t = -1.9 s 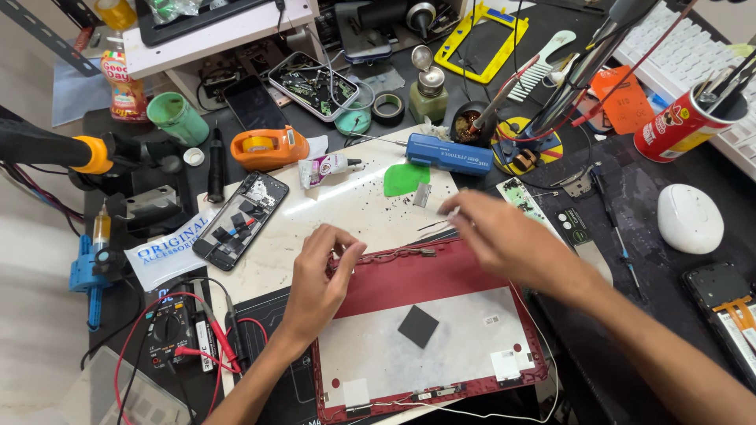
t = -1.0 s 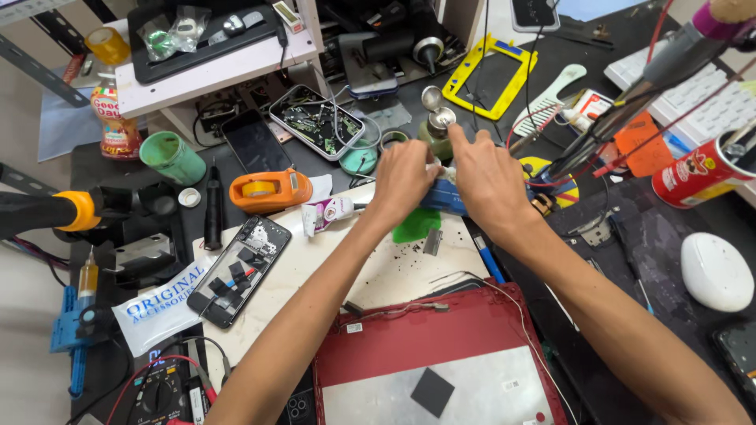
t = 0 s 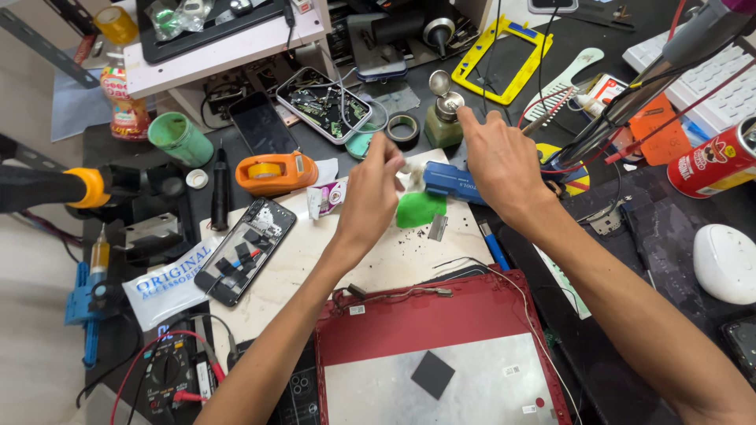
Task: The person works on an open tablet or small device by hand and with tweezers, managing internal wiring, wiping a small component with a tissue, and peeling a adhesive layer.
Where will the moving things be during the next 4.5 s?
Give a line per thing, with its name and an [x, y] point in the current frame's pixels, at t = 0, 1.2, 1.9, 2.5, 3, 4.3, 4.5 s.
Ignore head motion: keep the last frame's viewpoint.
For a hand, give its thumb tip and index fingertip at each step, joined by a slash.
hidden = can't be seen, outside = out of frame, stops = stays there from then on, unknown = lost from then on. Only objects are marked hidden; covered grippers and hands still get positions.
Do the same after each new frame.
metal tweezers: hidden [426, 300] [436, 318] [417, 303] [432, 312] [464, 130] [460, 129]
crumpled white tissue: [409, 177] [394, 298] [395, 292] [387, 282] [396, 281] [415, 284] [413, 285]
left hand: [399, 159]/[395, 160] [379, 290]/[380, 294] [393, 303]/[398, 300] [388, 292]/[392, 288] [390, 292]/[395, 290] [403, 287]/[407, 295] [403, 288]/[408, 295]
right hand: [482, 143]/[468, 112] [446, 319]/[435, 314] [441, 322]/[431, 321] [428, 321]/[431, 300] [436, 310]/[426, 316] [470, 146]/[467, 126] [467, 146]/[463, 127]

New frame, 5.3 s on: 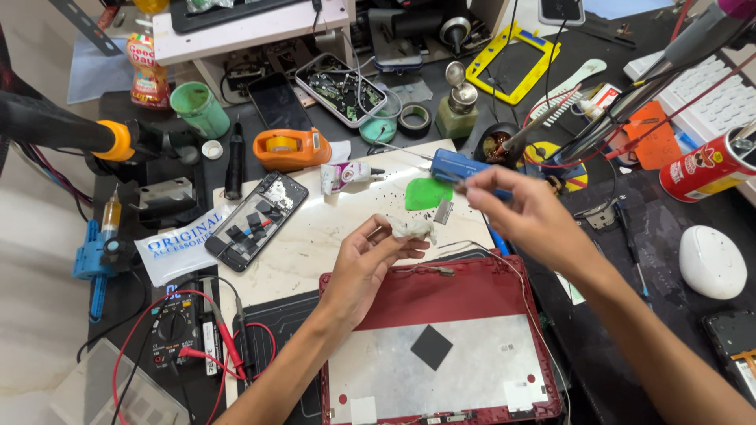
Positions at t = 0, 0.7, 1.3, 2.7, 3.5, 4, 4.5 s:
metal tweezers: [463, 188] [451, 268] [453, 293] [428, 269] [443, 283] [461, 258] [483, 228]
crumpled white tissue: [413, 227] [409, 249] [403, 258] [401, 243] [339, 214] [387, 230] [426, 156]
left hand: [401, 235]/[403, 234] [402, 255]/[407, 245] [403, 259]/[404, 257] [397, 249]/[395, 247] [338, 217]/[338, 216] [382, 234]/[380, 242] [424, 155]/[419, 166]
right hand: [471, 199]/[463, 194] [450, 276]/[442, 272] [446, 280]/[435, 282] [434, 286]/[433, 264] [449, 295]/[450, 277] [466, 278]/[470, 263] [487, 247]/[494, 230]

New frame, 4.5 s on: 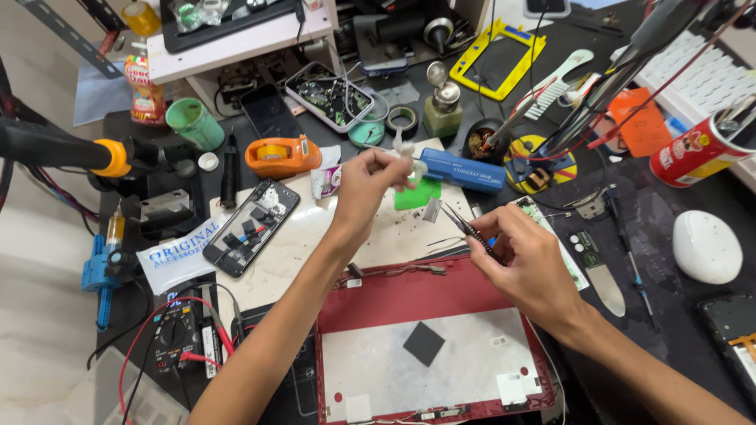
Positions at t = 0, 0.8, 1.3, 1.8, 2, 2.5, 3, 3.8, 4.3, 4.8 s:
metal tweezers: [465, 227] [470, 216] [463, 230] [463, 235] [455, 240] [456, 249] stops
crumpled white tissue: [408, 159] [400, 145] stops
left hand: [407, 159]/[404, 169] [447, 206]/[451, 200] [433, 213]/[436, 216] [417, 220]/[426, 217] [435, 241]/[436, 238] [427, 236]/[433, 236] [421, 228]/[428, 229] stops
right hand: [471, 245]/[476, 228] [473, 233]/[478, 219] [467, 246]/[468, 228] [465, 250]/[465, 231] [460, 256]/[460, 238] [456, 262]/[458, 244] stops

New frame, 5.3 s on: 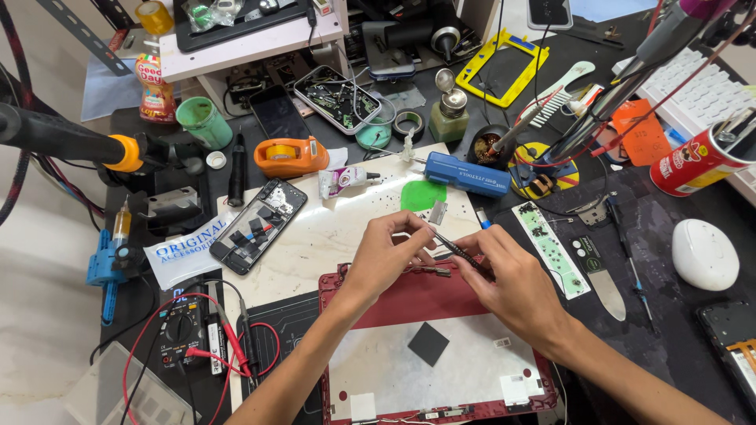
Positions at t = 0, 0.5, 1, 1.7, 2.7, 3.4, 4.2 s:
metal tweezers: [459, 253] [456, 259] [444, 269] [434, 276] [431, 265] [444, 297] [417, 263]
left hand: [430, 230]/[431, 238] [424, 240]/[428, 245] [411, 250]/[409, 239] [407, 274]/[402, 263] [380, 260]/[372, 264] [332, 264]/[328, 263] [324, 274]/[329, 262]
right hand: [458, 264]/[462, 246] [453, 270]/[457, 249] [445, 282]/[447, 264] [440, 291]/[439, 273] [431, 278]/[433, 256] [421, 302]/[413, 284] [396, 275]/[372, 259]

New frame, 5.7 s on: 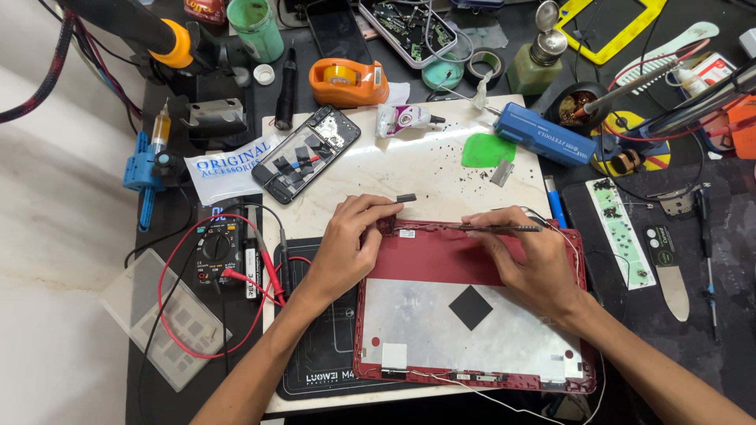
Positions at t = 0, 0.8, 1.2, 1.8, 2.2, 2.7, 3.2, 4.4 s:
metal tweezers: [499, 229] [475, 228] [494, 232] [525, 192] [459, 209] [452, 227] stops
thin cable with black connector: [405, 198] [405, 202] [405, 201] [408, 201] [406, 202] [406, 203] [402, 204] [407, 214]
left hand: [372, 230]/[398, 207] [395, 230]/[399, 210] [397, 228]/[399, 207] [399, 229]/[401, 208] [396, 230]/[399, 208] [380, 223]/[398, 210] [376, 219]/[399, 211] [394, 227]/[400, 205]
right hand: [481, 238]/[482, 222] [452, 235]/[450, 220] [475, 249]/[472, 234] [497, 203]/[508, 184] [451, 221]/[446, 209] [440, 233]/[442, 227] stops

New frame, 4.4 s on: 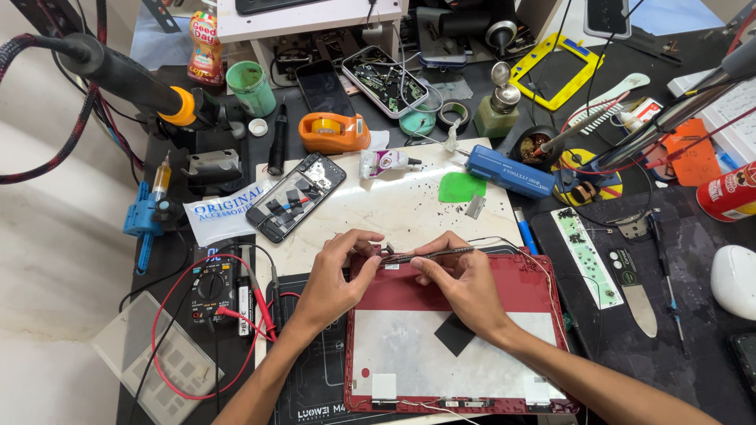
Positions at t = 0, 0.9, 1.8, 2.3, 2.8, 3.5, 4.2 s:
metal tweezers: [430, 255] [426, 253] [421, 246] [413, 248] [414, 247] [417, 244] [428, 235]
thin cable with black connector: [387, 248] [386, 251] [377, 252] [368, 253] [366, 260] [381, 261] [389, 245]
left hand: [376, 261]/[381, 239] [381, 310]/[337, 281] [379, 307]/[340, 278] [376, 309]/[338, 276] [378, 311]/[338, 277] [380, 303]/[343, 260] [384, 306]/[353, 266]
right hand: [416, 263]/[418, 260] [414, 261]/[413, 258] [415, 258]/[413, 251] [404, 259]/[401, 253] [407, 258]/[406, 251] [409, 253]/[412, 252] [421, 243]/[421, 240]

